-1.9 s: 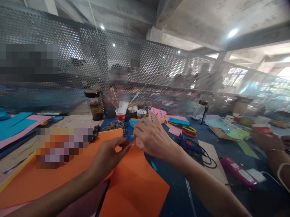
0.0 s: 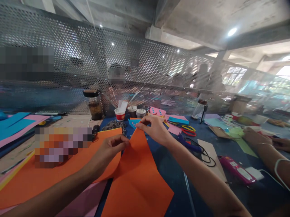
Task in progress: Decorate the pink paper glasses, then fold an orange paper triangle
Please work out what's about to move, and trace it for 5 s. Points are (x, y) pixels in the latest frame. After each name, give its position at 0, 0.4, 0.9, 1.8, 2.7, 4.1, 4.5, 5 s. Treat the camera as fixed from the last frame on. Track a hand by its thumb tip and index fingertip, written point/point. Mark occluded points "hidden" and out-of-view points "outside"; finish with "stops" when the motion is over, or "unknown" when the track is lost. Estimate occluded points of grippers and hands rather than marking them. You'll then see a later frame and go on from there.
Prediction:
folded orange paper sheet: (137, 178) (139, 179) (139, 179) (143, 177) (142, 170) (149, 185) stops
left hand: (132, 143)/(129, 146) (132, 144)/(128, 147) (132, 144)/(127, 149) (134, 148)/(130, 151) (131, 144)/(126, 146) (125, 160)/(122, 155) (129, 175)/(133, 161) (130, 176)/(131, 160)
right hand: (134, 123)/(139, 128) (135, 124)/(139, 127) (136, 123)/(140, 126) (140, 118)/(144, 122) (141, 113)/(148, 124) (157, 155)/(156, 159) (160, 155)/(159, 158) (145, 184)/(140, 178)

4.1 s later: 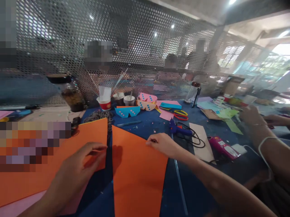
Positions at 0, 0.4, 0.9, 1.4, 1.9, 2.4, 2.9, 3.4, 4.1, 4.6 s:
left hand: (109, 152)/(108, 147) (118, 165)/(122, 151) (119, 166)/(120, 149) (118, 168)/(117, 144) (120, 162)/(115, 145) (121, 156)/(111, 145) (117, 147)/(112, 142) (115, 143)/(114, 136) (113, 145)/(117, 136) (113, 145)/(117, 135)
right hand: (147, 143)/(146, 146) (150, 142)/(149, 145) (133, 173)/(129, 167) (134, 173)/(130, 162) (133, 174)/(130, 162) (134, 174)/(131, 162) (135, 164)/(133, 148) (139, 162)/(135, 149) (117, 155)/(112, 154) (116, 156)/(114, 153)

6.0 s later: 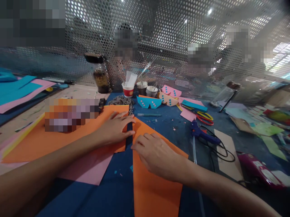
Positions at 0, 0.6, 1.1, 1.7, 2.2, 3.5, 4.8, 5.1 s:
left hand: (133, 132)/(134, 123) (134, 132)/(135, 123) (135, 137)/(135, 123) (133, 126)/(133, 122) (133, 119)/(132, 119) (133, 112)/(132, 109) (137, 117)/(134, 114) (137, 117)/(134, 114)
right hand: (140, 153)/(136, 151) (140, 156)/(136, 158) (143, 160)/(136, 162) (142, 159)/(137, 161) (141, 160)/(137, 162) (140, 160)/(137, 162) (144, 168)/(139, 170) (144, 176)/(138, 179)

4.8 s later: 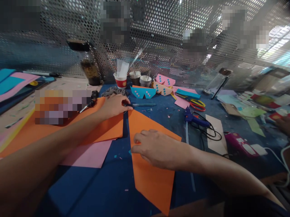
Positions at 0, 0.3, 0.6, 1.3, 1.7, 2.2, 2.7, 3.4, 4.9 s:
folded orange paper sheet: (152, 160) (152, 160) (151, 159) (150, 151) (150, 149) (150, 153) (154, 150) (161, 147) (160, 139)
left hand: (132, 108)/(129, 105) (132, 108)/(129, 105) (131, 108)/(128, 105) (132, 105)/(131, 105) (130, 129)/(136, 124) (129, 131)/(137, 129) (128, 133)/(139, 131) (132, 138)/(141, 136) (135, 141)/(144, 129)
right hand: (141, 151)/(137, 154) (142, 158)/(137, 161) (141, 167)/(139, 171) (161, 123)/(160, 122) (162, 121)/(159, 123) (157, 122)/(158, 124) (160, 118)/(158, 115) (162, 112)/(161, 111) (165, 110)/(159, 108)

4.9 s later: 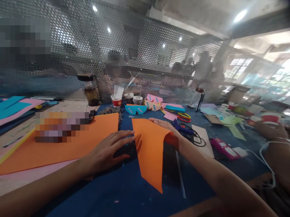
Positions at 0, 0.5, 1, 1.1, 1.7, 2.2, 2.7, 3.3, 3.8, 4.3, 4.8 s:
folded orange paper sheet: (150, 148) (127, 141) (111, 107) (111, 106) (126, 118) (132, 122) (133, 121) (136, 122) (135, 121) (135, 122) (137, 124)
right hand: (153, 121)/(149, 120) (153, 123)/(147, 114) (155, 118)/(150, 111) (149, 122)/(147, 115) (150, 122)/(149, 124) (151, 120)/(152, 125) (152, 119)/(152, 124) (154, 118)/(155, 123) (153, 119)/(153, 123) (153, 118)/(154, 122) (153, 118)/(154, 121)

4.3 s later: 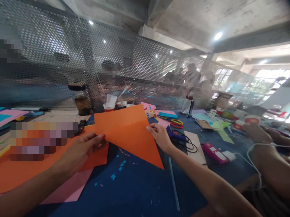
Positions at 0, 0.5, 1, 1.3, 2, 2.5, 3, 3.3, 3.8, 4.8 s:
folded orange paper sheet: (128, 131) (129, 134) (130, 134) (126, 132) (111, 150) (118, 182) (117, 183) (127, 152) (132, 145) (137, 150)
right hand: (146, 127)/(147, 130) (146, 126)/(147, 129) (148, 125)/(148, 127) (145, 127)/(146, 128) (156, 117)/(145, 124) (143, 132)/(142, 133) (140, 137)/(142, 140) (147, 127)/(150, 130) (150, 126)/(152, 130) (159, 137)/(154, 138)

